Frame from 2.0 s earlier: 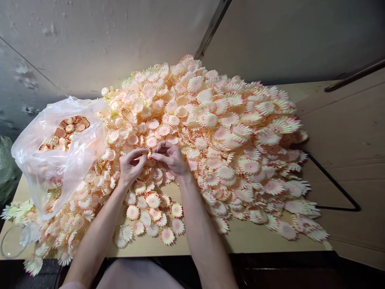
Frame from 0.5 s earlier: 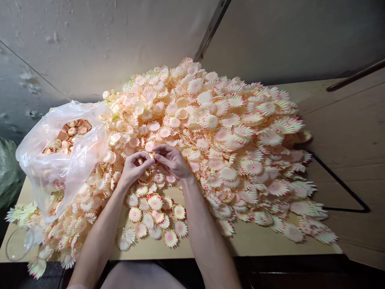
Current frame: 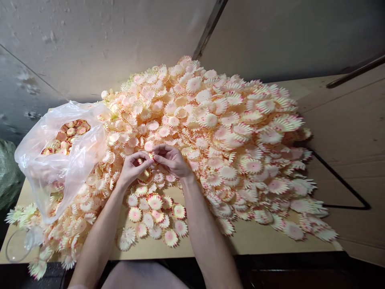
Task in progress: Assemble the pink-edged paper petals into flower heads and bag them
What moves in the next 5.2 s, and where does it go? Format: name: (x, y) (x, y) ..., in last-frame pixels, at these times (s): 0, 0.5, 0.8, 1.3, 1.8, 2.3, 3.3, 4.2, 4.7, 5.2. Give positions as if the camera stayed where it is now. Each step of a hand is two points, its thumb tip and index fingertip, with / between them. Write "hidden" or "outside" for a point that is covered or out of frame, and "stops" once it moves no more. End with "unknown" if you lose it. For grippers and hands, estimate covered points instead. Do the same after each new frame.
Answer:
pink-edged paper petal piece: (151, 155) (150, 155) (151, 155) (153, 154) (153, 154) (154, 155) (176, 143) hidden hidden hidden
small stack of pink-edged paper petals: hidden hidden hidden hidden hidden hidden (146, 166) (151, 157) (151, 156) (149, 159)
left hand: (154, 161)/(151, 163) (153, 160)/(151, 163) (152, 160)/(152, 162) (154, 158)/(152, 161) (154, 158)/(153, 165) (152, 157)/(149, 169) (144, 163)/(137, 171) (142, 151)/(146, 158) (146, 153)/(143, 165) (151, 154)/(145, 167)
right hand: (154, 158)/(152, 152) (154, 158)/(152, 152) (156, 156)/(155, 152) (155, 157)/(157, 150) (155, 157)/(157, 150) (157, 154)/(158, 150) (176, 143)/(183, 142) (153, 154)/(155, 157) (158, 149)/(154, 154) (149, 162)/(151, 162)

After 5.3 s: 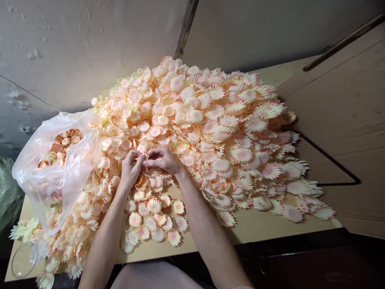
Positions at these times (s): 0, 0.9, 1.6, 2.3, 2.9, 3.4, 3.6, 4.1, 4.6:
small stack of pink-edged paper petals: (144, 161) (144, 155) (140, 158) (144, 158) (143, 156) (141, 153) (142, 150) (145, 152) (144, 154)
left hand: (144, 156)/(141, 160) (136, 153)/(138, 152) (138, 155)/(138, 162) (143, 157)/(140, 162) (144, 156)/(143, 158) (135, 152)/(136, 154) (131, 151)/(133, 153) (140, 156)/(138, 157) (146, 156)/(143, 159)
right hand: (143, 163)/(146, 163) (147, 156)/(150, 160) (145, 160)/(146, 162) (146, 160)/(146, 161) (144, 161)/(147, 163) (147, 155)/(150, 159) (151, 150)/(154, 155) (148, 152)/(151, 156) (147, 156)/(148, 158)

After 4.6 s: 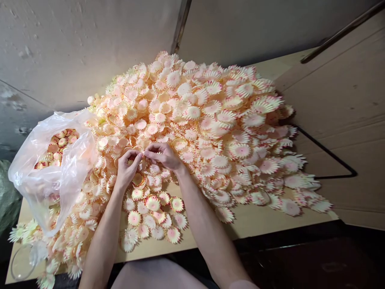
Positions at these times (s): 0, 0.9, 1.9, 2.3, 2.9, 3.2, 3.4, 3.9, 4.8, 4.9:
left hand: (144, 155)/(141, 158) (144, 156)/(143, 158) (144, 156)/(143, 159) (144, 156)/(143, 159) (142, 155)/(142, 158) (143, 156)/(142, 158) (142, 156)/(142, 158) (142, 157)/(142, 159) (135, 152)/(137, 157) (138, 154)/(139, 158)

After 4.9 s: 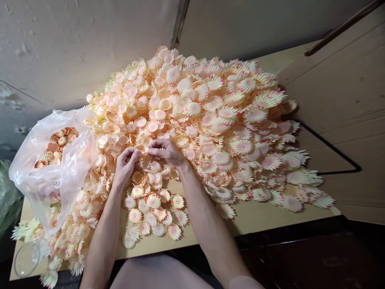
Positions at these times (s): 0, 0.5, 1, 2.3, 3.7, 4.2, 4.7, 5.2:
small stack of pink-edged paper petals: (143, 150) (140, 155) (158, 148) (140, 149) (143, 150) stops
left hand: (138, 151)/(139, 156) (135, 151)/(135, 154) (133, 149)/(128, 148) (141, 154)/(136, 147) (142, 155)/(142, 153) (143, 156)/(142, 155) stops
right hand: (148, 152)/(150, 155) (143, 159)/(145, 159) (156, 144)/(149, 135) (142, 150)/(148, 147) (146, 153)/(144, 155) stops

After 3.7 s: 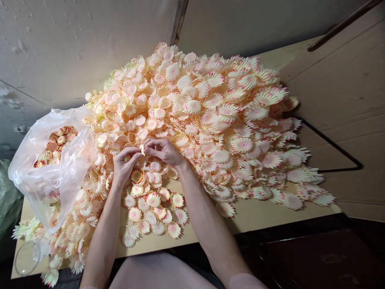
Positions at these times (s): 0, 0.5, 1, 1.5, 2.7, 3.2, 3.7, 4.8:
left hand: (141, 154)/(141, 152) (142, 155)/(142, 154) (142, 154)/(141, 156) (140, 154)/(140, 156) (126, 147)/(121, 148) (142, 153)/(140, 155) stops
right hand: (146, 152)/(144, 154) (145, 153)/(145, 156) (145, 155)/(143, 157) (145, 154)/(144, 157) (149, 144)/(150, 146) (144, 154)/(143, 154) (144, 159)/(143, 156) (144, 159)/(143, 153)

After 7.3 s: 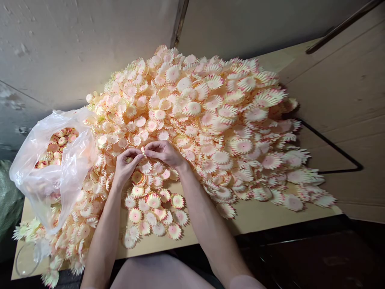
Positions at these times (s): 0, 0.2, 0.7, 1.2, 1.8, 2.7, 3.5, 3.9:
small stack of pink-edged paper petals: (143, 150) (143, 150) (142, 150) (143, 151) (141, 151) (144, 149) (152, 143) (151, 141)
left hand: (143, 155)/(141, 155) (143, 155)/(142, 156) (143, 154)/(141, 156) (143, 154)/(141, 155) (140, 152)/(138, 153) (146, 156)/(141, 153) (132, 149)/(132, 153) (131, 150)/(124, 145)
right hand: (145, 154)/(144, 155) (145, 156)/(144, 155) (146, 154)/(143, 155) (146, 154)/(142, 155) (145, 160)/(141, 153) (146, 154)/(145, 150) (150, 146)/(153, 146) (150, 144)/(154, 143)

